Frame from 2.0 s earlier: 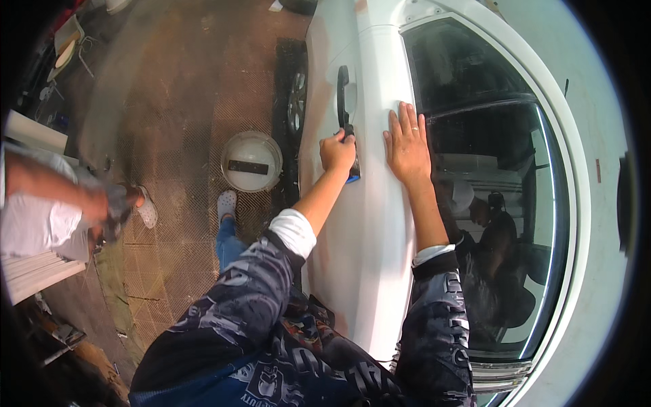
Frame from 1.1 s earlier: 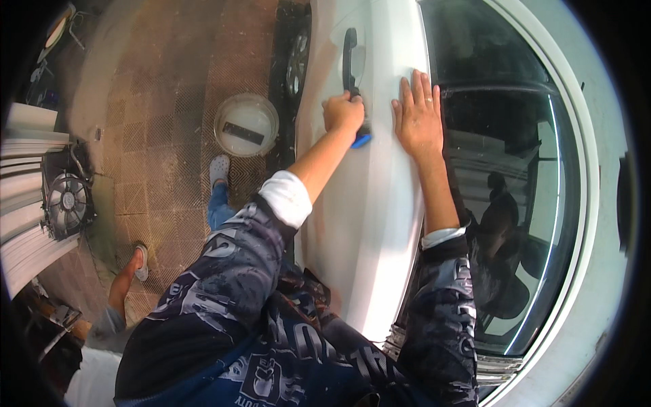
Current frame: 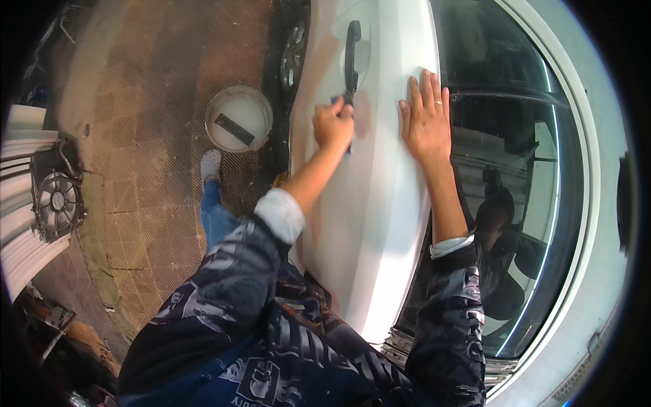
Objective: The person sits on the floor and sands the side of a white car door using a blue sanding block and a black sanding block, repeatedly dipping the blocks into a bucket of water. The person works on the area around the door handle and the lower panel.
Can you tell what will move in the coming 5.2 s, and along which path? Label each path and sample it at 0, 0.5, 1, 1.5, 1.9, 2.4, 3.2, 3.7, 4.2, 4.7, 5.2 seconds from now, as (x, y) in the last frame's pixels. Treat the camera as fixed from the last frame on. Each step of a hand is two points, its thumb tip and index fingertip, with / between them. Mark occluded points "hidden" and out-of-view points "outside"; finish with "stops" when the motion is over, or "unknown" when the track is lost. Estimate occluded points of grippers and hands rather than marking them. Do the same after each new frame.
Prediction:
blue sanding block: (345, 122) (354, 133) (341, 116) (357, 136) (342, 114) (338, 116) (335, 110) (351, 131) (349, 133) (334, 113) (359, 118)
left hand: (351, 110)/(343, 100) (363, 126)/(352, 117) (343, 101)/(335, 99) (360, 128)/(355, 124) (347, 103)/(340, 101) (342, 101)/(334, 100) (334, 88)/(324, 90) (359, 123)/(348, 118) (354, 124)/(346, 122) (342, 108)/(335, 103) (364, 110)/(357, 104)

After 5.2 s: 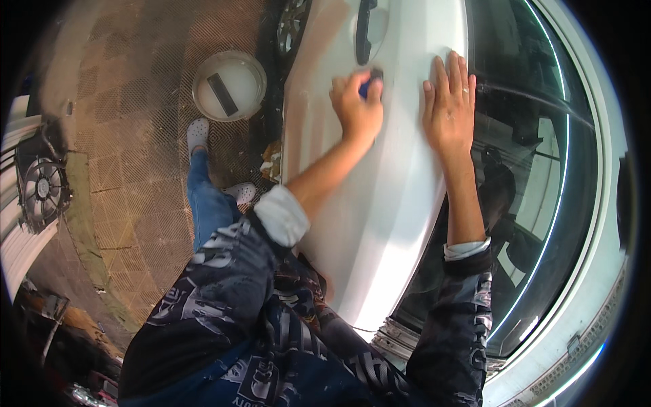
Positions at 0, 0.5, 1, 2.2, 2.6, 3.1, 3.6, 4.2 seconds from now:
blue sanding block: (371, 94) (385, 99) (383, 93) (380, 119) (378, 76) (379, 115) (370, 57) (372, 70)
left hand: (378, 85)/(369, 78) (391, 95)/(385, 84) (394, 100)/(388, 83) (393, 131)/(389, 112) (386, 82)/(382, 66) (390, 124)/(385, 104) (380, 63)/(372, 47) (381, 80)/(376, 61)

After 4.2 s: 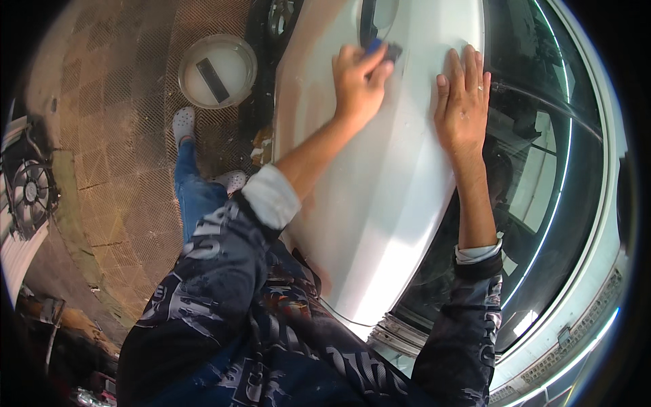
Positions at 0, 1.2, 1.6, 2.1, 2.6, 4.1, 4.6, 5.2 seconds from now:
blue sanding block: (382, 59) (350, 76) (362, 97) (364, 114) (358, 116) (323, 55) (153, 68) (206, 68)
left hand: (391, 70)/(387, 49) (361, 76)/(353, 64) (363, 77)/(354, 69) (373, 105)/(363, 91) (363, 109)/(353, 97) (330, 49)/(318, 36) (153, 49)/(155, 47) (216, 63)/(219, 55)
right hand: (442, 77)/(453, 52) (441, 75)/(451, 52) (437, 77)/(450, 54) (438, 76)/(450, 53) (437, 74)/(449, 50) (438, 73)/(450, 49) (303, 137)/(323, 112) (213, 81)/(225, 77)

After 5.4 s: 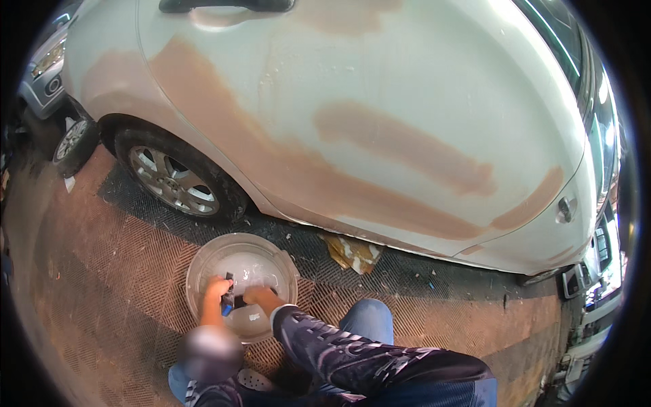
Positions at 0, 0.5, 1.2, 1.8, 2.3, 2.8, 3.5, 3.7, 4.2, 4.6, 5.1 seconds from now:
blue sanding block: (227, 295) (254, 267) (380, 39) (398, 63) (361, 7) outside (370, 14) (419, 64) (387, 12) outside (406, 66)
left hand: (232, 283)/(226, 281) (247, 269)/(237, 255) (220, 252)/(203, 240) outside outside/(257, 8) outside/(258, 7) outside/(254, 7) outside/(258, 6) outside/(259, 2) outside/(259, 2) outside/(262, 3)
right hand: (246, 296)/(248, 289) (247, 261)/(262, 260) (377, 66)/(351, 23) (400, 86)/(377, 61) (360, 29)/(336, 7) (362, 16)/outside (374, 42)/(347, 15) (412, 86)/(394, 60) (388, 34)/(365, 6) (384, 24)/outside (401, 88)/(379, 65)

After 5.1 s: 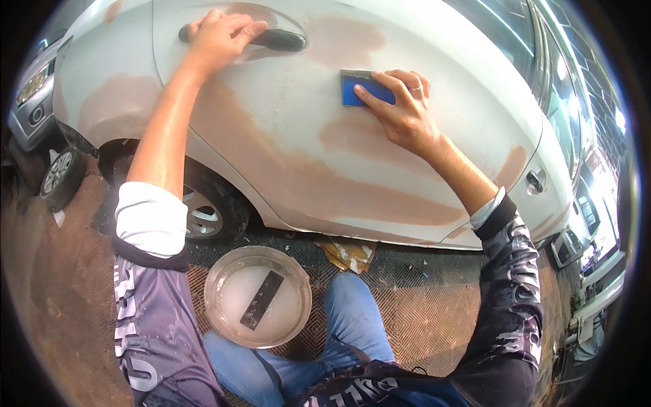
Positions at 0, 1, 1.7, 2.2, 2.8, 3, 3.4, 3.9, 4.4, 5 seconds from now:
blue sanding block: (372, 89) (373, 79) (360, 64) (343, 32) (378, 73) (345, 36) (358, 51) (376, 86) (332, 29) (384, 85)
left hand: (264, 29)/(249, 35) (260, 29)/(249, 33) (258, 33)/(243, 38) (258, 31)/(244, 34) (256, 29)/(242, 33) (261, 33)/(244, 41) (262, 30)/(248, 37) (260, 28)/(245, 35) (259, 29)/(242, 39) (252, 23)/(244, 23)
right hand: (368, 105)/(353, 90) (367, 95)/(354, 76) (363, 80)/(348, 63) (355, 54)/(331, 36) (384, 92)/(364, 75) (355, 60)/(330, 44) (367, 67)/(346, 50) (381, 105)/(362, 87) (349, 45)/(316, 30) (390, 100)/(367, 87)

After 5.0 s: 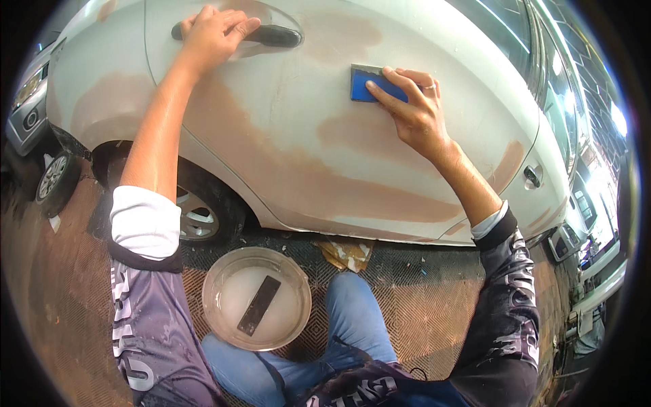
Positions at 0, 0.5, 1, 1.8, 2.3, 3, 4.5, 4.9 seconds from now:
blue sanding block: (384, 84) (348, 35) (354, 36) (358, 72) (346, 53) (358, 63) (340, 25) (342, 26)
left hand: (249, 23)/(241, 23) (252, 30)/(237, 36) (260, 32)/(241, 40) (252, 27)/(242, 37) (251, 28)/(237, 34) (256, 28)/(249, 35) stops
right hand: (389, 100)/(366, 87) (360, 53)/(332, 36) (367, 62)/(348, 43) (369, 93)/(345, 76) (359, 74)/(332, 55) (372, 85)/(345, 68) (355, 41)/(325, 26) (351, 43)/(332, 26)

